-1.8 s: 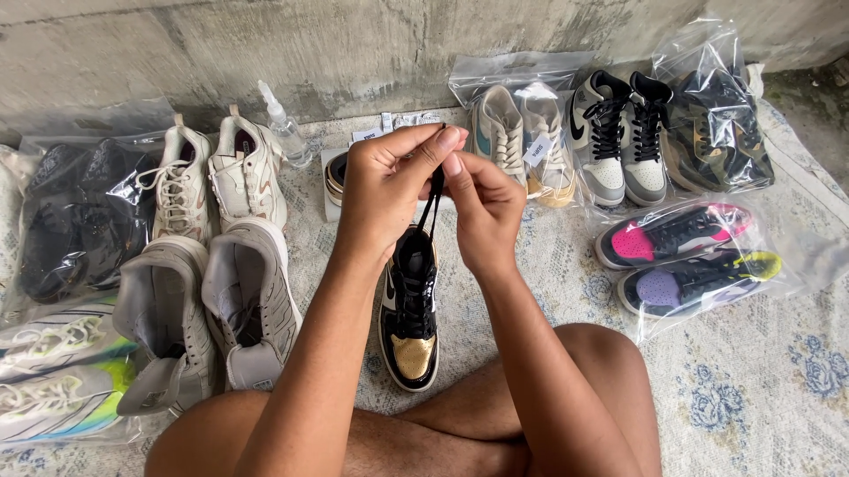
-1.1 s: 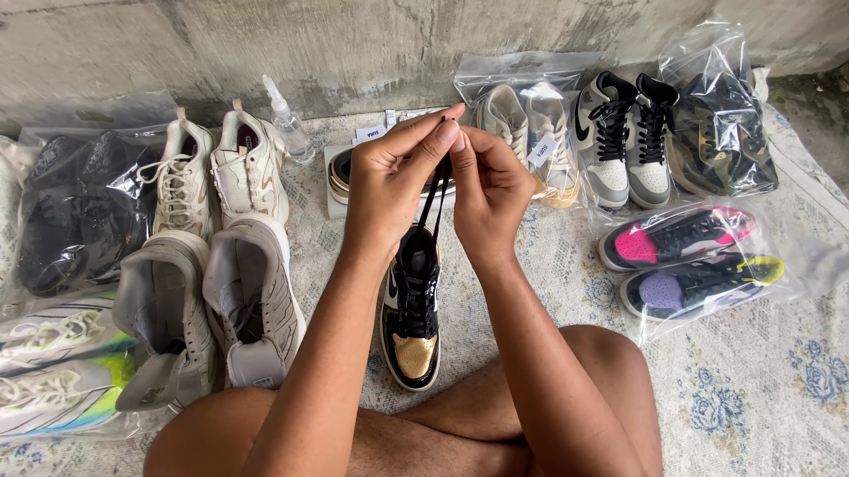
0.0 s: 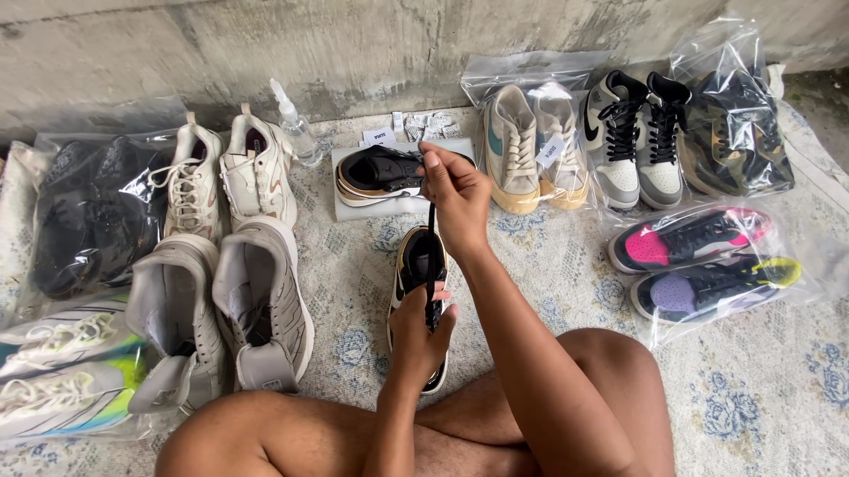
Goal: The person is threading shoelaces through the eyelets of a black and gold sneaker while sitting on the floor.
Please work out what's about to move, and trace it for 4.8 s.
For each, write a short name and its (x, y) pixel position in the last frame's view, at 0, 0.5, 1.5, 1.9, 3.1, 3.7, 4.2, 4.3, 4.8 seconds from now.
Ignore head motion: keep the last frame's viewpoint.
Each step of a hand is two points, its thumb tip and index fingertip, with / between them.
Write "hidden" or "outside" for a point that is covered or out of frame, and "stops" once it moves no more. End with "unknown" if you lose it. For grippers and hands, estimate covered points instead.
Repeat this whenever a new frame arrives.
black shoelace: (431, 245) (431, 266) (434, 327) stops
left hand: (456, 309)/(448, 295) (463, 347)/(442, 313) (412, 254)/(414, 248) (412, 264)/(410, 265) (398, 283)/(396, 279) (407, 277)/(404, 282) (403, 273)/(405, 275) (403, 274)/(405, 275) (409, 265)/(406, 278)
right hand: (430, 156)/(424, 144) (416, 202)/(407, 209) (431, 260)/(422, 251) (426, 263)/(424, 262) (420, 267)/(423, 267) stops

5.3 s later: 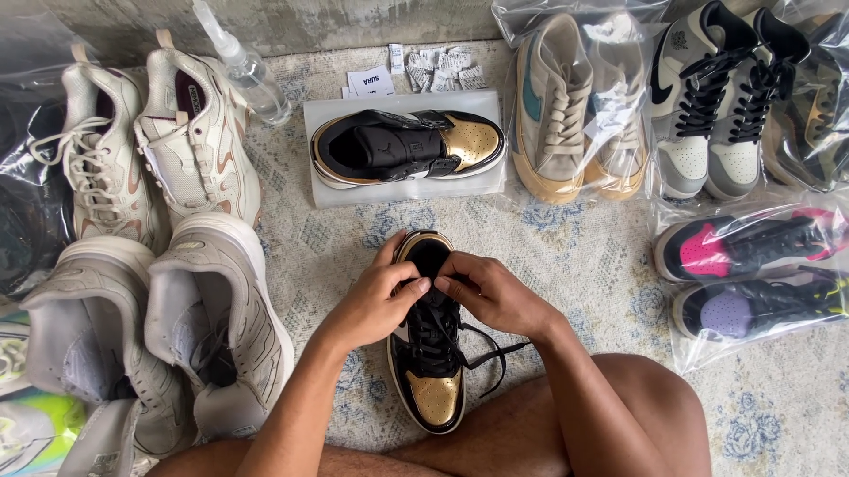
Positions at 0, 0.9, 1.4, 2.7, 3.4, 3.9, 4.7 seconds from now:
black and gold sneaker: (427, 335) (434, 302) (469, 257) (476, 283) (488, 283) (482, 281) (459, 311)
black shoelace: (448, 341) (453, 337) (480, 346) (488, 371) (490, 377) (462, 356) (421, 325)
left hand: (427, 281)/(426, 290) (437, 288)/(435, 300) (469, 332)/(452, 310) (458, 371)/(455, 363) (468, 366)/(462, 363) (486, 353)/(473, 356) (436, 300)/(418, 311)
right hand: (442, 286)/(439, 294) (482, 249)/(494, 222) (493, 293)/(518, 187) (547, 317)/(459, 200) (548, 304)/(460, 211) (499, 252)/(466, 185) (493, 232)/(483, 179)

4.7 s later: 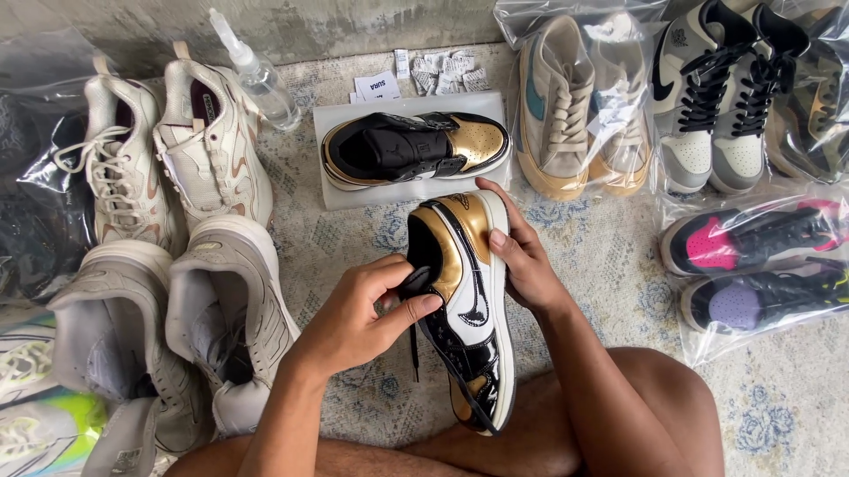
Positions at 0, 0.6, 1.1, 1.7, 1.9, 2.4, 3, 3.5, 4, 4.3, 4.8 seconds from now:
black and gold sneaker: (462, 310) (482, 332) (423, 286) (437, 318) (445, 318) (475, 372) (476, 390) (458, 378) (465, 379) (460, 346) (476, 325)
black shoelace: (424, 325) (466, 345) (444, 305) (446, 313) (453, 315) (498, 376) (519, 394) (504, 383) (513, 380) (489, 344) (502, 332)
left hand: (439, 299)/(422, 310) (441, 278)/(414, 322) (438, 272)/(420, 298) (414, 291)/(395, 232) (423, 290)/(407, 224) (472, 422)/(456, 371) (465, 443)/(447, 421) (436, 416)/(444, 381) (453, 411)/(450, 390) (437, 347)/(435, 329) (483, 339)/(464, 305)
right hand: (494, 232)/(484, 180) (472, 222)/(439, 204) (439, 337)/(414, 241) (451, 350)/(412, 269) (461, 347)/(417, 268) (513, 370)/(440, 335) (520, 376)/(465, 355) (505, 368)/(434, 312) (511, 364)/(450, 322) (493, 337)/(438, 279) (508, 320)/(460, 255)

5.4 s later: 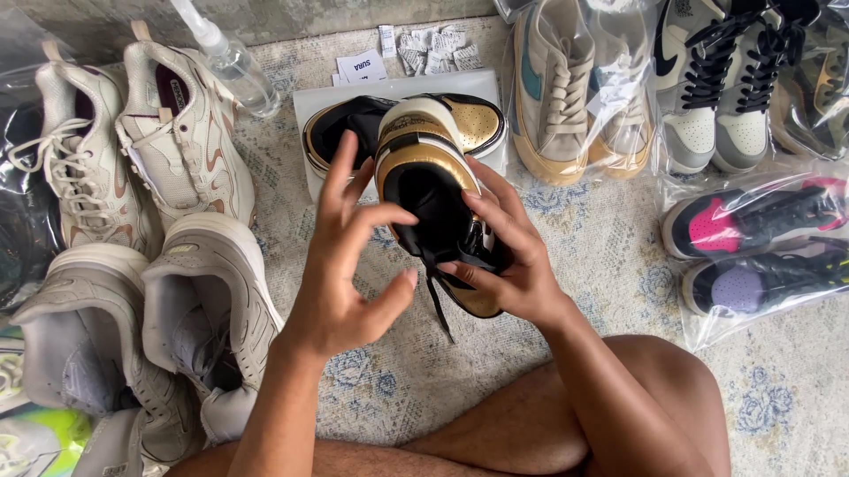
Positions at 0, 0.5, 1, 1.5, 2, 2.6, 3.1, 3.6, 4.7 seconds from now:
black and gold sneaker: (438, 205) (449, 181) (454, 195) (443, 208) (429, 223) (445, 294) (441, 291) (457, 271) (436, 317)
black shoelace: (439, 294) (431, 280) (433, 306) (429, 313) (446, 304) (447, 308) (443, 293) (462, 277) (432, 303)
left hand: (424, 272)/(417, 226) (410, 237)/(401, 214) (423, 246)/(400, 219) (423, 250)/(425, 221) (440, 266)/(430, 267) (418, 239)/(409, 240) (413, 221)/(396, 203) (493, 281)/(393, 178) (444, 328)/(457, 269)
right hand: (445, 271)/(459, 198) (436, 249)/(453, 220) (464, 293)/(510, 182) (455, 265)/(496, 177) (433, 285)/(469, 181) (469, 240)/(446, 181) (469, 221)/(426, 226) (493, 207)/(447, 194) (524, 294)/(484, 199)

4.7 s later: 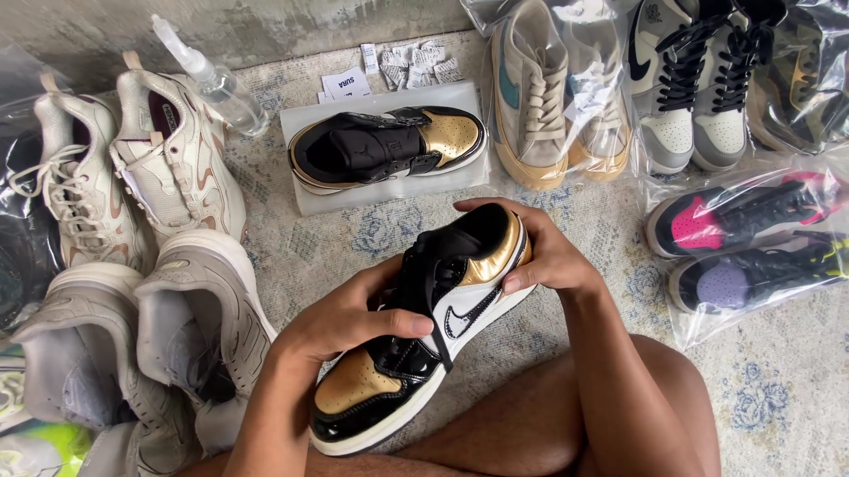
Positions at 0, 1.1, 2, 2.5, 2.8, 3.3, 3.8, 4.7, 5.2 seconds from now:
black and gold sneaker: (422, 325) (423, 299) (438, 257) (442, 245) (438, 254) (427, 256) (407, 234) (358, 237) (364, 287)
black shoelace: (418, 311) (396, 286) (391, 246) (391, 235) (397, 238) (419, 222) (411, 197) (378, 200) (411, 252)
left hand: (428, 335)/(442, 277) (356, 286)/(385, 250) (296, 294)/(302, 313) (289, 301)/(311, 321) (272, 273)/(308, 214) (405, 349)/(376, 231) (351, 305)/(327, 230) (291, 231)/(270, 212) (327, 280)/(293, 245)
right hand: (509, 300)/(468, 208) (490, 296)/(471, 210) (519, 262)/(518, 173) (537, 249)/(540, 160) (546, 224)/(544, 148) (513, 232)/(514, 161) (519, 196)/(501, 151) (422, 281)/(449, 198) (437, 327)/(427, 223)

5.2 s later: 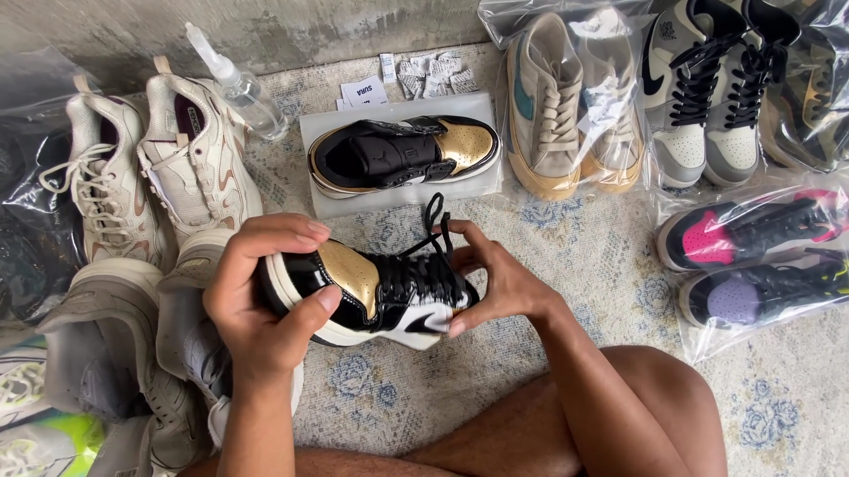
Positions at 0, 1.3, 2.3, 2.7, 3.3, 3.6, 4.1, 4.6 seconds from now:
black and gold sneaker: (378, 291) (409, 314) (434, 281) (425, 313) (433, 295) (432, 292) (434, 306) (429, 299)
black shoelace: (424, 258) (401, 337) (435, 273) (422, 284) (432, 284) (437, 286) (472, 341) (431, 266)
left hand: (345, 283)/(313, 249) (345, 218)/(362, 182) (433, 260)/(392, 224) (458, 313)/(394, 264) (417, 299)/(397, 277) (430, 343)/(402, 295) (459, 330)/(420, 264) (450, 299)/(420, 267)
right hand: (448, 333)/(439, 230) (465, 273)/(425, 285) (467, 232)/(457, 209) (438, 272)/(454, 248) (430, 351)/(456, 288) (452, 328)/(469, 328) (491, 295)/(518, 347) (440, 186)/(449, 228)

